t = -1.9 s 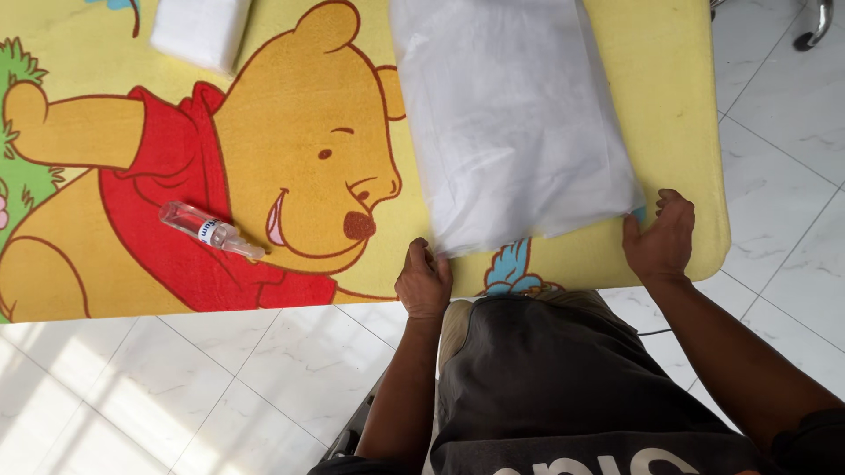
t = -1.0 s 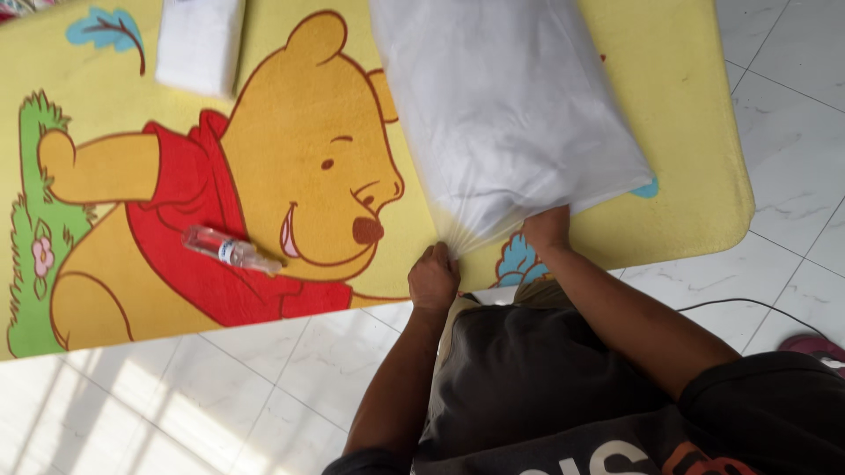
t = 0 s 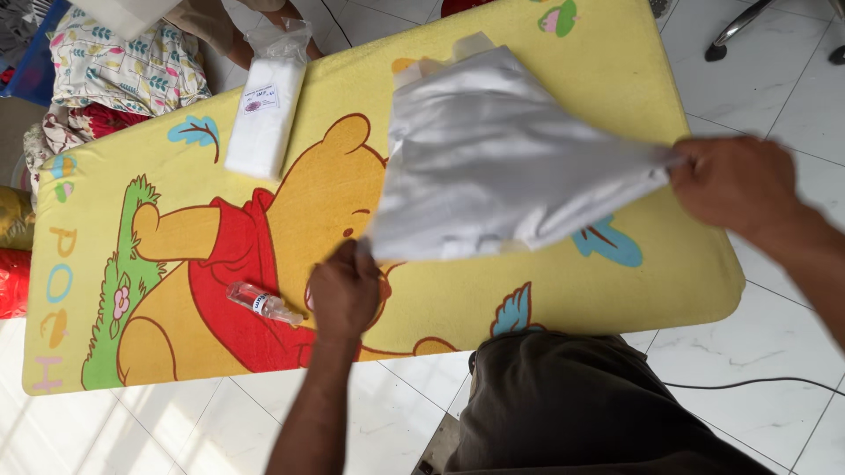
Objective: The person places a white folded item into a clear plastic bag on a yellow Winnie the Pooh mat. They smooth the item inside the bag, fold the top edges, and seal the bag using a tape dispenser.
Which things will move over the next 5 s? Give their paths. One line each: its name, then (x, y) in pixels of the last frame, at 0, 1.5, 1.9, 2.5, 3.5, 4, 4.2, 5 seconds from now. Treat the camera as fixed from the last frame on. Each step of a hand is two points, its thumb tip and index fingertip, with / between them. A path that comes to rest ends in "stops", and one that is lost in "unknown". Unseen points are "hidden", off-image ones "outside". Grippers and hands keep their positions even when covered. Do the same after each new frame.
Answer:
clear plastic bag: (502, 165) (461, 101) (433, 165) (490, 175) (509, 185) (534, 183) (520, 187) (504, 183)
white folded cloth: (488, 158) (453, 127) (411, 185) (483, 162) (503, 179) (518, 174) (512, 175) (491, 170)
left hand: (364, 239)/(365, 264) (150, 81)/(182, 86) unknown
right hand: (685, 166)/(682, 165) (730, 9)/(743, 15) (637, 212)/(648, 234) (530, 346)/(530, 359) (645, 226)/(643, 211) (596, 236)/(600, 199) (602, 249)/(596, 210) (574, 244)/(548, 192)

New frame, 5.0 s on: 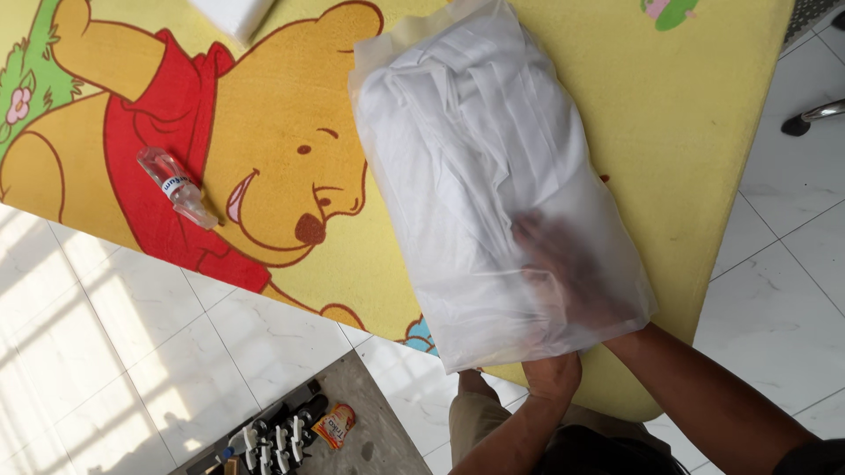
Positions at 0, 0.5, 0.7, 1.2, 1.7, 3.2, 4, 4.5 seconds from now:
clear plastic bag: (495, 191) (492, 203) (496, 202) (491, 192) (487, 203) (487, 209) (534, 265) (592, 386)
white folded cloth: (482, 178) (481, 187) (484, 187) (479, 174) (476, 192) (485, 214) (536, 282) (576, 428)
left hand: (567, 333)/(567, 321) (561, 330)/(566, 336) (568, 363)/(557, 351) (516, 370)/(518, 353) (519, 372)/(516, 359) (455, 372)/(433, 371) (267, 359)/(277, 297) (83, 199)/(200, 172)
right hand: (531, 299)/(534, 231) (481, 227)/(483, 197) (488, 222)/(489, 179) (477, 229)/(489, 187) (516, 334)/(521, 330) (655, 318)/(677, 291) (779, 252)/(781, 266) outside

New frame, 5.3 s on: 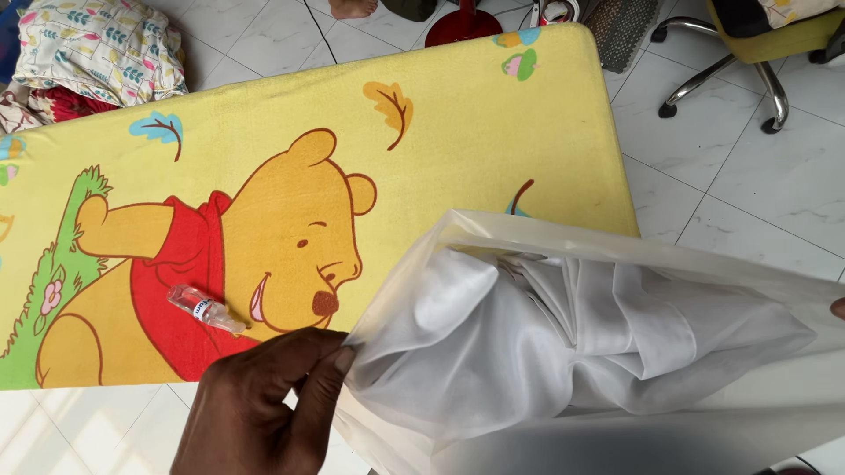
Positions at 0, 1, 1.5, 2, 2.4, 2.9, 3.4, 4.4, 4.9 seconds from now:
clear plastic bag: (568, 350) (573, 360) (574, 355) (572, 360) (562, 326) (493, 177) (398, 44) (480, 210) (476, 205)
white folded cloth: (554, 343) (580, 357) (566, 349) (572, 360) (560, 324) (505, 217) (388, 33) (471, 197) (466, 184)
left hand: (341, 352)/(341, 342) (475, 332)/(464, 322) (570, 392)/(563, 336) (417, 458)/(423, 418) (359, 406)/(343, 391) (242, 124)/(233, 157) (235, 103)/(231, 84) (477, 365)/(465, 346) (492, 326)/(489, 321)
right hand: (692, 309)/(702, 303) (667, 335)/(649, 313) (626, 409)/(603, 397) (775, 355)/(754, 303) (758, 333)/(754, 310) unknown

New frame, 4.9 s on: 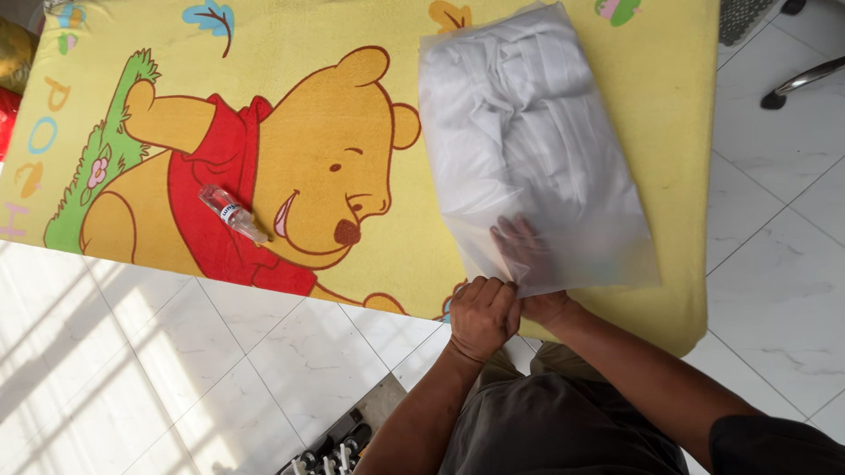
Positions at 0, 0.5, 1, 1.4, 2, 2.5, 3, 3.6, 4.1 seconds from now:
clear plastic bag: (528, 158) (532, 183) (545, 167) (548, 160) (552, 175) (553, 176) (583, 202) (583, 215) (579, 238)
white folded cloth: (522, 132) (524, 157) (544, 144) (545, 137) (552, 140) (555, 133) (569, 167) (579, 171) (611, 138)
left hand: (513, 291)/(511, 286) (523, 312)/(515, 318) (528, 303)/(518, 307) (541, 298)/(530, 297) (541, 311)/(529, 320) (550, 313)/(537, 317) (501, 168)/(501, 139) (503, 107)/(510, 75) (514, 61)/(498, 69)
right hand: (502, 263)/(497, 229) (486, 204)/(492, 172) (449, 162)/(462, 122) (438, 148)/(452, 103) (433, 104)/(443, 79) (446, 125)/(465, 80) (466, 194)/(475, 154) (604, 252)/(638, 229) (631, 181)/(630, 157)

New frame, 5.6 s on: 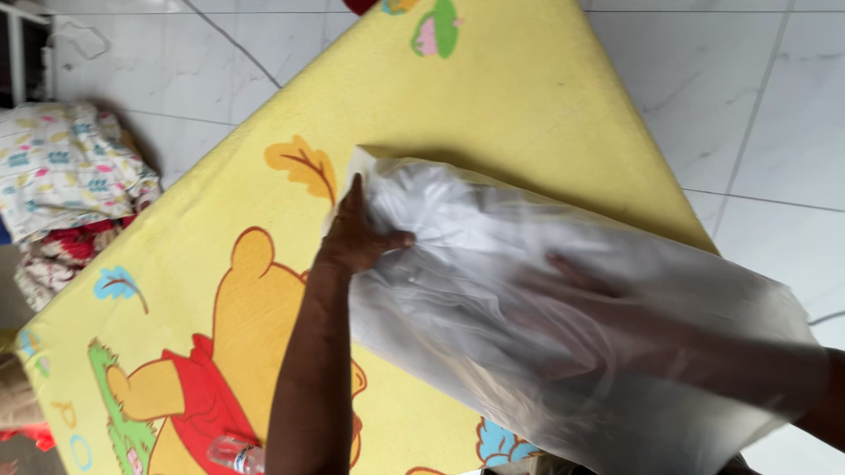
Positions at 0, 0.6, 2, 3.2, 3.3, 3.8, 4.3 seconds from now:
clear plastic bag: (568, 317) (525, 313) (535, 316) (506, 299) (515, 307) outside outside
white folded cloth: (502, 290) (504, 302) (517, 305) (506, 299) (513, 310) outside outside
left hand: (415, 240)/(352, 171) (381, 160)/(368, 175) (734, 463)/(727, 438) outside outside outside outside
right hand: (565, 374)/(526, 281) (662, 413)/(656, 367) (711, 332)/(692, 298) (760, 245)/(746, 238) (770, 242)/(763, 243) (679, 73)/(803, 3) outside

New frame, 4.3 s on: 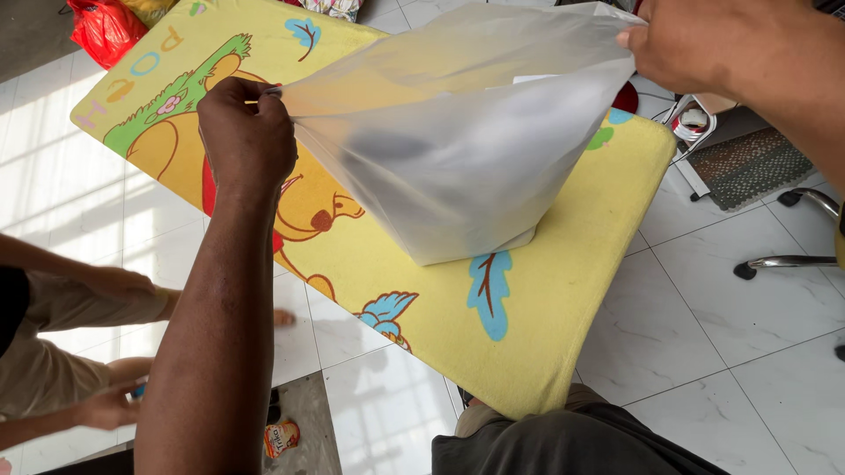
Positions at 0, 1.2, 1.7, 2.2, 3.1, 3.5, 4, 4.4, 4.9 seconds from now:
clear plastic bag: (462, 132) (458, 144) (452, 142) (467, 191) (491, 234) (490, 236) (500, 204) (491, 237) (507, 221)
white folded cloth: (469, 165) (455, 166) (453, 158) (437, 202) (475, 229) (467, 229) (485, 208) (486, 217) (506, 223)
left hand: (267, 93)/(272, 99) (357, 142)/(359, 132) (313, 87)/(319, 85) unknown
right hand: (637, 35)/(671, 33) (570, 78)/(575, 57) unknown

